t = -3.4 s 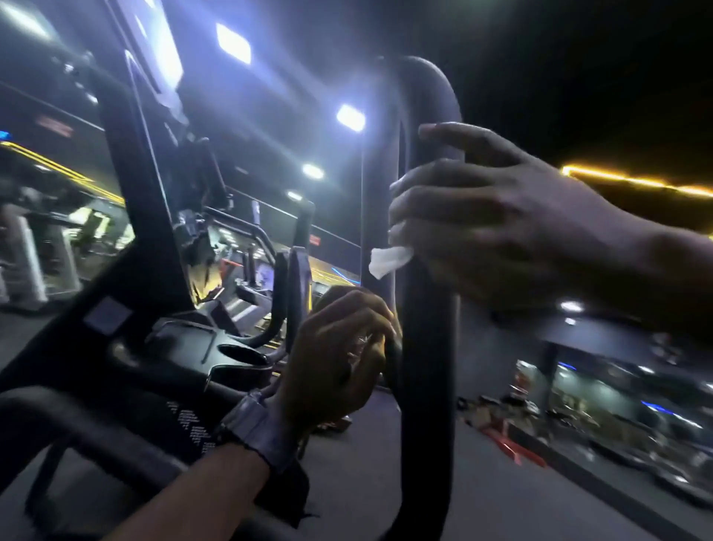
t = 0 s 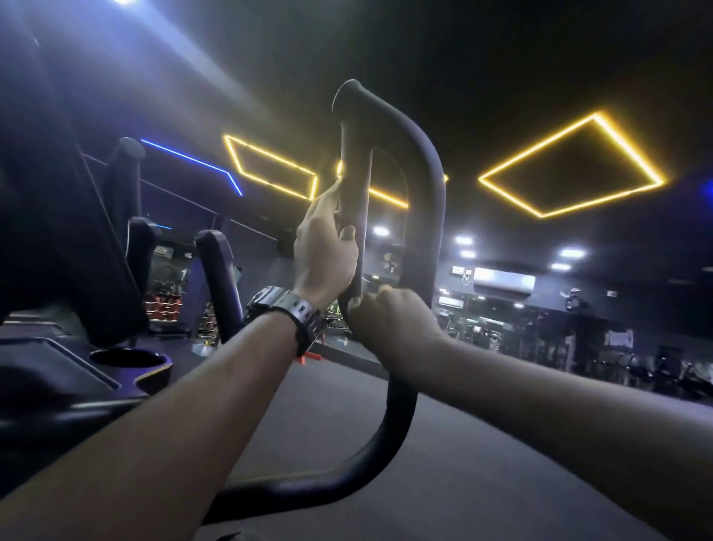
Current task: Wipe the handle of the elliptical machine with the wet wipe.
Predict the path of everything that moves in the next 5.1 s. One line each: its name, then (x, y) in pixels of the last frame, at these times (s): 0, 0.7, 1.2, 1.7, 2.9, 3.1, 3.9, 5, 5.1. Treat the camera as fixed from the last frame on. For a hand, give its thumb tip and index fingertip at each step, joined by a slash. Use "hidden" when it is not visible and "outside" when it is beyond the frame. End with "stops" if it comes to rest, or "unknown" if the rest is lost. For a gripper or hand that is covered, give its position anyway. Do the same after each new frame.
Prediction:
white wet wipe: hidden hidden (379, 337) hidden (388, 405) (406, 356) (439, 157) (433, 153) (444, 160)

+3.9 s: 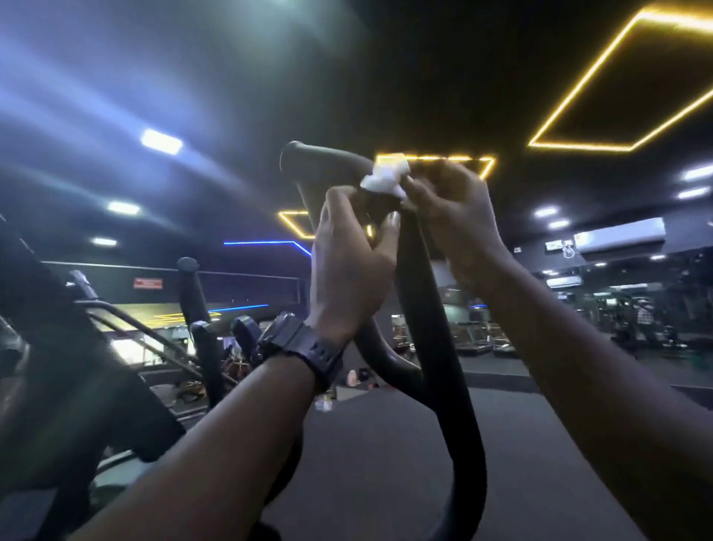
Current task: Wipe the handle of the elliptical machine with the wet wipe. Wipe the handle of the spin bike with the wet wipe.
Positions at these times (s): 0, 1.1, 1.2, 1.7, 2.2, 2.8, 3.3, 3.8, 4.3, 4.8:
white wet wipe: (387, 176) (390, 171) (403, 173) (432, 341) (681, 464) outside outside hidden hidden hidden
left hand: (393, 213)/(370, 201) (400, 180)/(397, 180) (410, 191)/(402, 183) (452, 362)/(441, 330) (681, 475)/(686, 460) outside outside unknown
right hand: (400, 187)/(398, 174) (380, 178)/(370, 179) (389, 192)/(383, 189) (435, 349)/(431, 348) (678, 495)/(667, 474) outside outside unknown

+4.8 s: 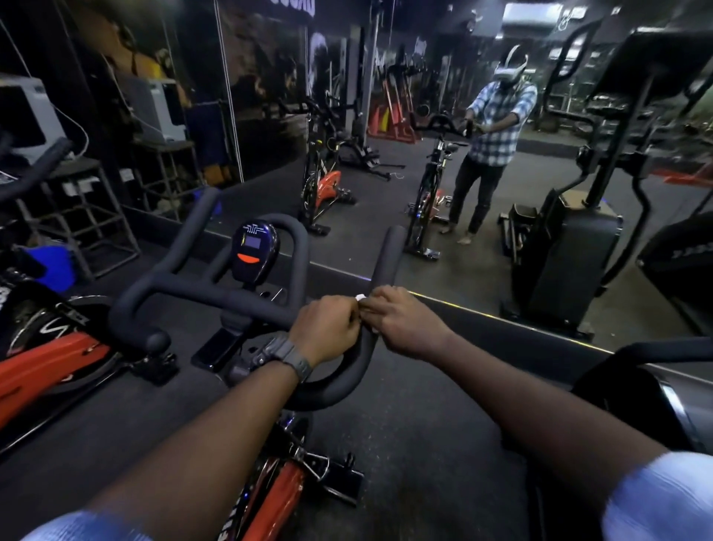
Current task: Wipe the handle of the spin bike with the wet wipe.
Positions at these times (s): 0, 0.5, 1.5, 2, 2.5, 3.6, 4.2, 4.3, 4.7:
white wet wipe: (361, 299) (371, 252) (384, 220) (385, 224) (392, 226) (387, 310) (376, 356) (376, 350) (372, 373)
left hand: (356, 317)/(351, 317) (362, 312)/(363, 300) (363, 309)/(378, 280) (366, 307)/(378, 277) (388, 262)/(392, 247) (381, 274)/(387, 248) (352, 318)/(359, 317) (351, 325)/(351, 331) (333, 353)/(347, 334)
right hand: (374, 324)/(366, 317) (389, 269)/(380, 260) (398, 242)/(387, 234) (391, 247)/(388, 240) (405, 227)/(399, 226) (397, 278)/(365, 287) (396, 311)/(340, 327) (404, 301)/(348, 313) (401, 331)/(354, 336)

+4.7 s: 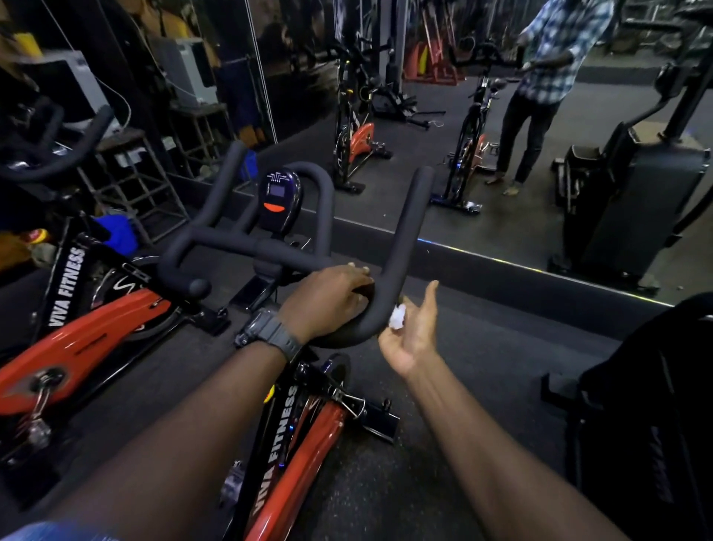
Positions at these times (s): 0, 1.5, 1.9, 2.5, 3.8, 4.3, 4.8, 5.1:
white wet wipe: (398, 317) (247, 308) (313, 314) (358, 278) (318, 200) (321, 184) (329, 189) (324, 180)
left hand: (358, 296)/(372, 279) (253, 328)/(255, 290) (282, 324)/(281, 302) (388, 315)/(376, 293) (328, 249)/(316, 236) (335, 213)/(321, 201) (335, 199)/(329, 192) (337, 186)/(335, 187)
right hand: (427, 275)/(380, 281) (256, 331)/(247, 308) (323, 315)/(318, 310) (380, 282)/(367, 277) (333, 193)/(330, 196) (316, 177)/(323, 166) (337, 180)/(328, 183) (321, 166)/(314, 173)

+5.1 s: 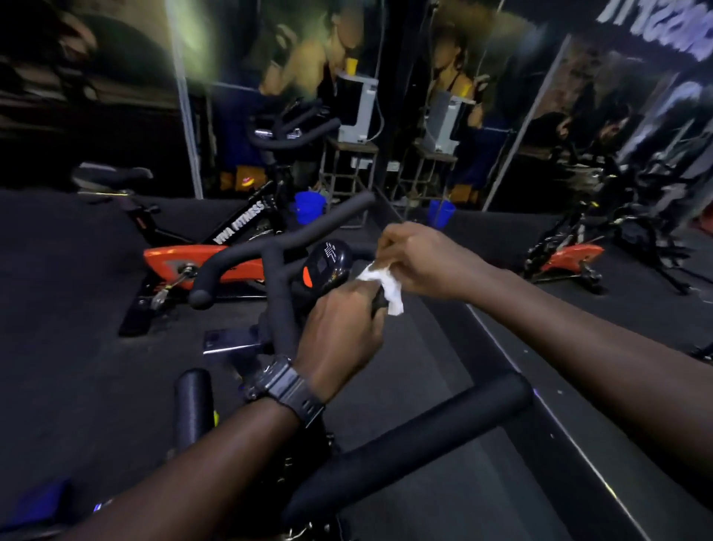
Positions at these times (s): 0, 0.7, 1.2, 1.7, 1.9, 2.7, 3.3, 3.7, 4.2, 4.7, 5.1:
white wet wipe: (385, 286) (367, 251) (366, 230) (347, 235) (358, 232) (317, 251) (301, 274) (290, 291) (259, 283) (292, 325) (275, 331)
left hand: (385, 305)/(379, 305) (393, 298)/(382, 280) (402, 277)/(385, 267) (365, 265)/(341, 241) (347, 278)/(319, 249) (293, 313)/(286, 281) (268, 282)/(273, 274) (249, 278)/(270, 254) (247, 277)/(270, 276) (259, 285)/(274, 271) (265, 298)/(282, 270)
right hand: (391, 269)/(384, 270) (371, 245)/(366, 242) (356, 238)/(350, 237) (346, 244)/(341, 245) (351, 245)/(345, 241) (321, 247)/(326, 247) (282, 247)/(285, 245) (276, 248)/(278, 242) (265, 290)/(264, 282) (286, 363)/(274, 349) (255, 372)/(266, 370)

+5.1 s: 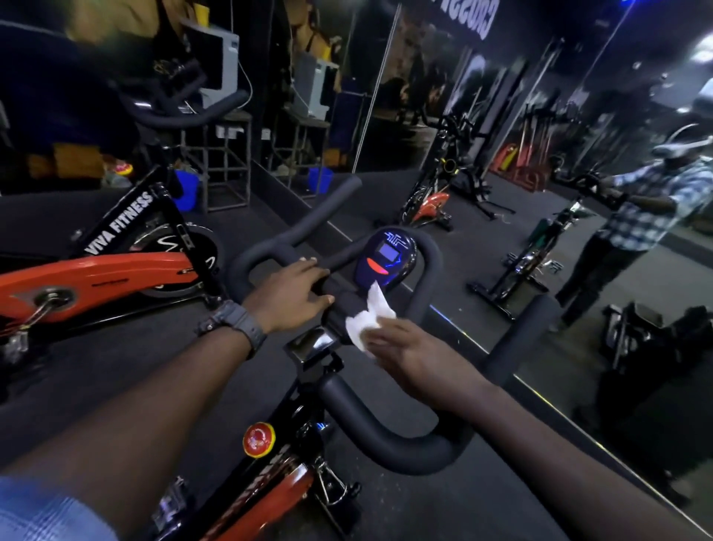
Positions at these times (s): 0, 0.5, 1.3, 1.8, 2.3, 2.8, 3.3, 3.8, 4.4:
white wet wipe: (370, 319) (390, 332) (378, 267) (345, 293) (292, 341) (277, 301) hidden hidden (282, 222)
left hand: (332, 295)/(327, 266) (332, 298)/(329, 264) (327, 296)/(329, 265) (298, 292)/(325, 265) (283, 298)/(320, 266) (258, 264)/(268, 257) (227, 254)/(233, 254) (219, 230)/(242, 244) (242, 250)/(252, 240)
right hand: (374, 357)/(370, 354) (385, 361)/(380, 354) (370, 299)/(364, 293) (328, 327)/(316, 325) (298, 341)/(287, 330) (283, 289)/(277, 295) (241, 280)/(245, 285) (234, 253)/(242, 256) (298, 241)/(292, 229)

